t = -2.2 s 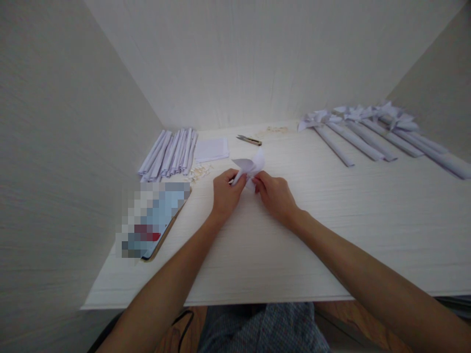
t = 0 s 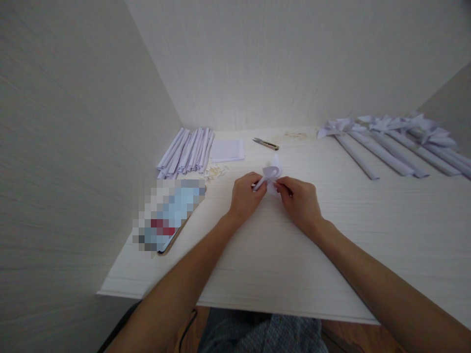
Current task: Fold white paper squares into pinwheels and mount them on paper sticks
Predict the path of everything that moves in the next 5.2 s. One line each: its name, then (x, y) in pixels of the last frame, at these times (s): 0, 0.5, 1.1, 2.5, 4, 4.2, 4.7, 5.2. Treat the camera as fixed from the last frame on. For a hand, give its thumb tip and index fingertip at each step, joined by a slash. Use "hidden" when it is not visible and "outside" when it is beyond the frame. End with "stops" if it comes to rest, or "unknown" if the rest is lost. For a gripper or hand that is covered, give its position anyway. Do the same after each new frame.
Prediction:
right hand: (279, 185)/(272, 190) (280, 186)/(273, 190) (276, 184)/(273, 187) (277, 188)/(268, 181) (276, 185)/(273, 184) (276, 184)/(273, 183) (277, 184)/(276, 178) (278, 185)/(277, 189)

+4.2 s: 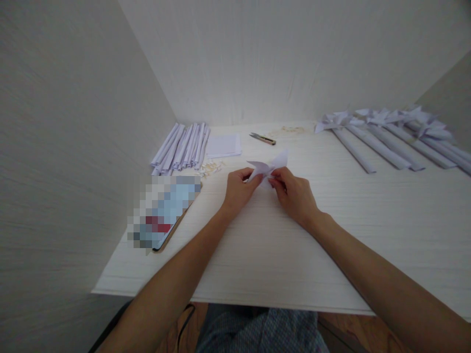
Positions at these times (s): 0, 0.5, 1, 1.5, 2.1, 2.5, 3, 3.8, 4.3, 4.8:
right hand: (272, 179)/(270, 178) (273, 179)/(272, 173) (274, 180)/(273, 185) (275, 180)/(273, 184) (274, 181)/(272, 183) (273, 181)/(271, 184) (273, 180)/(270, 185) (265, 182)/(269, 181) (267, 188)/(274, 184) (267, 185)/(277, 188)

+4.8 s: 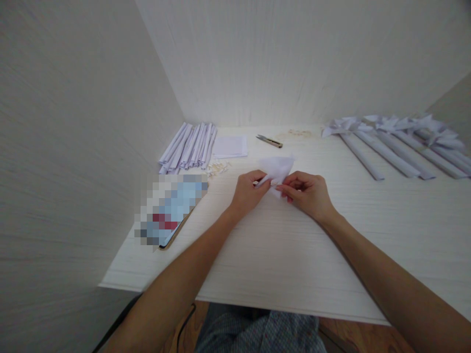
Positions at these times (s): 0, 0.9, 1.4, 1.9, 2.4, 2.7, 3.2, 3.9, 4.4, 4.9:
white paper pinwheel: (275, 173) (273, 171) (275, 172) (275, 172) (275, 172) (276, 172) (272, 170) (264, 181) (271, 189) (273, 193)
left hand: (271, 181)/(273, 186) (268, 177)/(269, 183) (273, 179)/(271, 186) (273, 179)/(270, 187) (274, 180)/(271, 188) (274, 179)/(271, 187) (268, 176)/(266, 183) (257, 166)/(254, 159) (262, 179)/(269, 175) (267, 183)/(269, 184)
right hand: (275, 187)/(284, 190) (278, 183)/(281, 186) (279, 182)/(283, 186) (279, 183)/(283, 187) (279, 184)/(283, 188) (277, 185)/(281, 185) (278, 185)/(277, 183) (276, 188)/(276, 188) (280, 185)/(286, 186) (283, 183)/(285, 181)

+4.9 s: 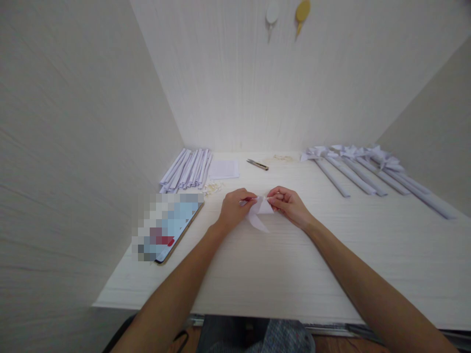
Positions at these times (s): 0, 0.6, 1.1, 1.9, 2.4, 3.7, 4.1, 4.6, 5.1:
white paper pinwheel: (260, 209) (261, 209) (261, 210) (262, 211) (261, 211) (260, 212) (259, 210) (261, 200) (262, 194)
left hand: (255, 200)/(257, 201) (258, 204)/(259, 205) (258, 203)/(260, 204) (259, 203)/(259, 204) (258, 202)/(260, 204) (259, 204)/(260, 205) (258, 201)/(256, 196) (236, 183)/(237, 180) (252, 197)/(255, 193)
right hand: (267, 200)/(269, 199) (267, 199)/(268, 199) (267, 200)/(268, 201) (266, 200)/(268, 202) (266, 201)/(268, 203) (265, 203)/(266, 207) (266, 200)/(267, 204) (273, 191)/(274, 195) (275, 188)/(276, 192)

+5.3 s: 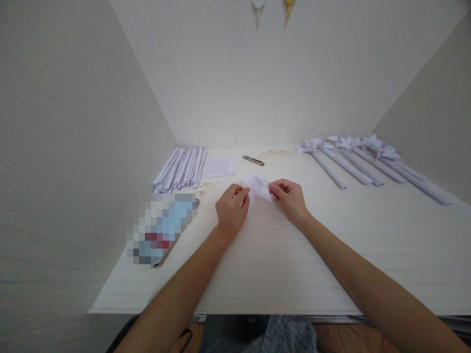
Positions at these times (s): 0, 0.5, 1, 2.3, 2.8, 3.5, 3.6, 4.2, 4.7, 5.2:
white paper pinwheel: (257, 188) (256, 188) (257, 191) (257, 197) (256, 201) (253, 203) (253, 203) (254, 199) stops
left hand: (245, 193)/(251, 191) (248, 194)/(252, 195) (251, 195)/(252, 198) (253, 197)/(253, 199) (253, 200)/(251, 202) (250, 201)/(247, 201) (250, 202)/(247, 202) (248, 200)/(252, 200) stops
right hand: (268, 185)/(269, 189) (265, 189)/(266, 193) (264, 190)/(265, 194) (264, 192)/(264, 197) (262, 195)/(263, 201) (258, 199)/(260, 204) stops

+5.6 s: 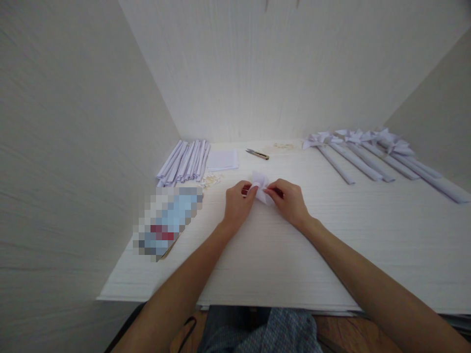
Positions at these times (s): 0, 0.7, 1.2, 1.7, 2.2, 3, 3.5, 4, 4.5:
white paper pinwheel: (260, 188) (260, 187) (261, 188) (261, 187) (265, 182) (268, 183) (267, 177) (262, 182) (261, 185)
right hand: (264, 189)/(266, 193) (265, 190)/(267, 194) (265, 191)/(266, 196) (264, 191)/(266, 196) (266, 187)/(268, 193) (272, 183)/(271, 186) (270, 183)/(269, 188) (265, 188)/(266, 193) (265, 190)/(264, 195)

